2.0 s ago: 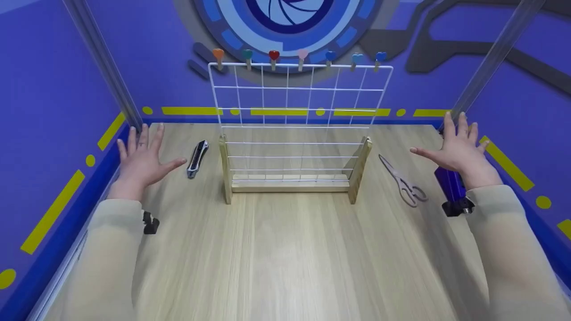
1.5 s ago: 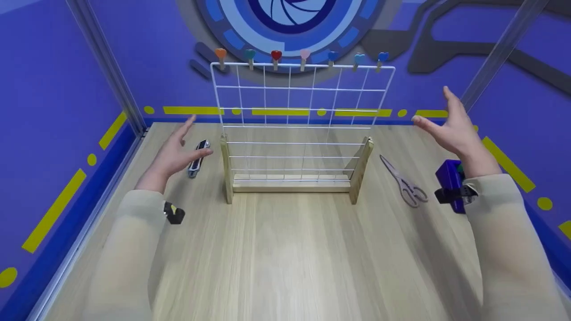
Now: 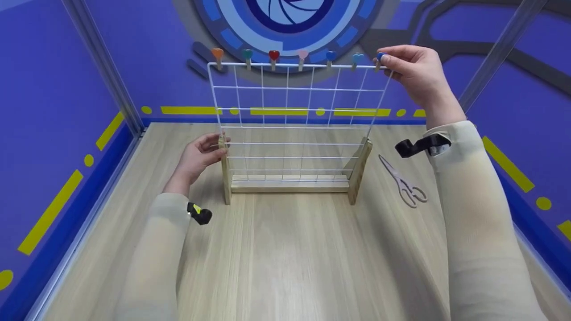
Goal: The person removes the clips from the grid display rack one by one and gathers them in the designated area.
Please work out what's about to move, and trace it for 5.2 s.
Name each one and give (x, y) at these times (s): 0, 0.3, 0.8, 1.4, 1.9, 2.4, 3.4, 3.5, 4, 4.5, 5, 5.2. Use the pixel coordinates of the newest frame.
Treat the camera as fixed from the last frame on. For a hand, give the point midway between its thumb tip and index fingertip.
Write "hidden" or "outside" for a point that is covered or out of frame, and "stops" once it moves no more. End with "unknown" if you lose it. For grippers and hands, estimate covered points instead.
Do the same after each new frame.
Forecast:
blue heart clip: (379, 61) (379, 60) (382, 59) (405, 60) (389, 113) (358, 163) (323, 222) stops
right hand: (382, 60) (382, 61) (385, 59) (409, 58) (392, 111) (360, 165) (324, 223) (323, 224) (324, 225) (329, 214) (345, 170) (355, 144)

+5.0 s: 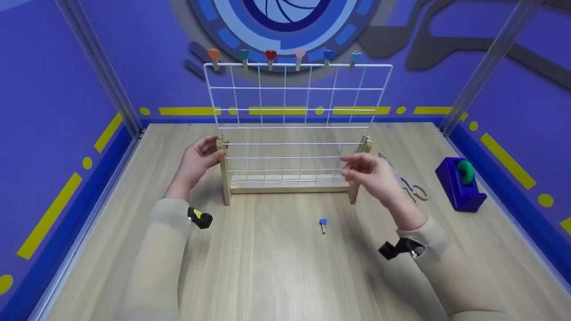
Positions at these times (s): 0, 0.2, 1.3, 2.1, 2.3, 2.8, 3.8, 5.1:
light blue heart clip: (355, 59) (355, 59) (355, 59) (354, 60) (354, 59) (355, 57) (353, 112) (334, 212)
right hand: (345, 170) (354, 143) (370, 46) (356, 61) (356, 61) (359, 57) (354, 112) (336, 213)

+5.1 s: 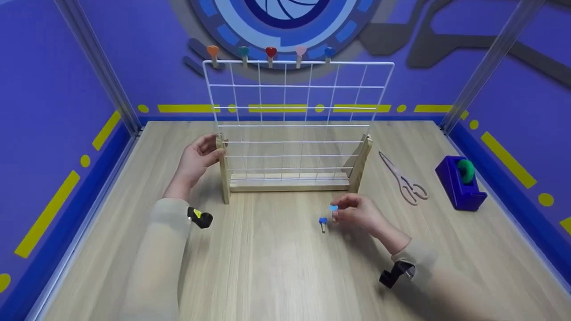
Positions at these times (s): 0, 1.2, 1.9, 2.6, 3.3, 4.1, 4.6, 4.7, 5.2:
light blue heart clip: (334, 211) (332, 222) stops
right hand: (336, 212) (334, 222) (342, 186) (359, 112) (351, 44) (330, 57) (332, 55) (334, 53) (338, 59)

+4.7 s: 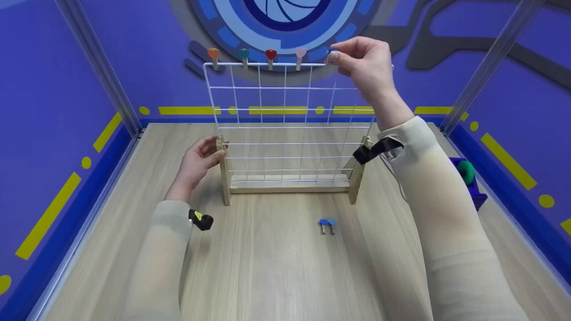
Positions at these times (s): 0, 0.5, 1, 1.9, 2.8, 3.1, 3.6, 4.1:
blue heart clip: (329, 58) (333, 59) (335, 96) (341, 181) (342, 223) stops
right hand: (334, 55) (338, 61) (339, 95) (343, 183) (344, 225) (343, 225) (344, 224) (345, 203)

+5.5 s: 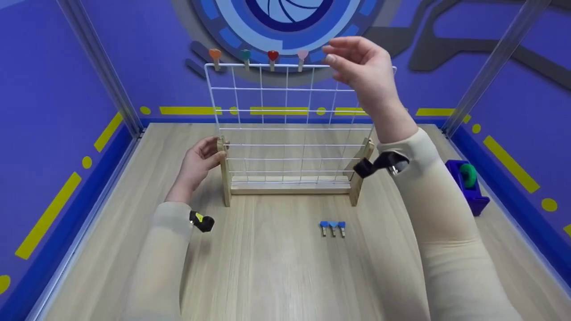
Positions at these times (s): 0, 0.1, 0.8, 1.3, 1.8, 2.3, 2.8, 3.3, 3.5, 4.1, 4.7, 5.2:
pink heart clip: (302, 58) (302, 58) (302, 60) (301, 60) (311, 58) (320, 96) (333, 136) (342, 173) (346, 185) (353, 222) (351, 226) (351, 227)
right hand: (332, 55) (326, 50) (302, 57) (304, 58) (315, 55) (322, 97) (335, 137) (344, 174) (347, 187) (354, 222) stops

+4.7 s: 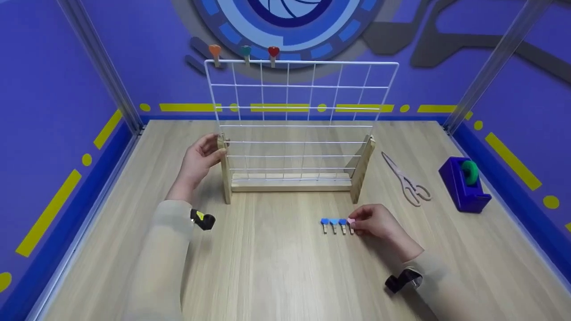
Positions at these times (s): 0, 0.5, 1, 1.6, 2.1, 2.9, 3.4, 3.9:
right hand: (353, 224) (354, 222) (355, 195) (333, 142) (312, 81) (274, 50) (274, 54) (275, 55)

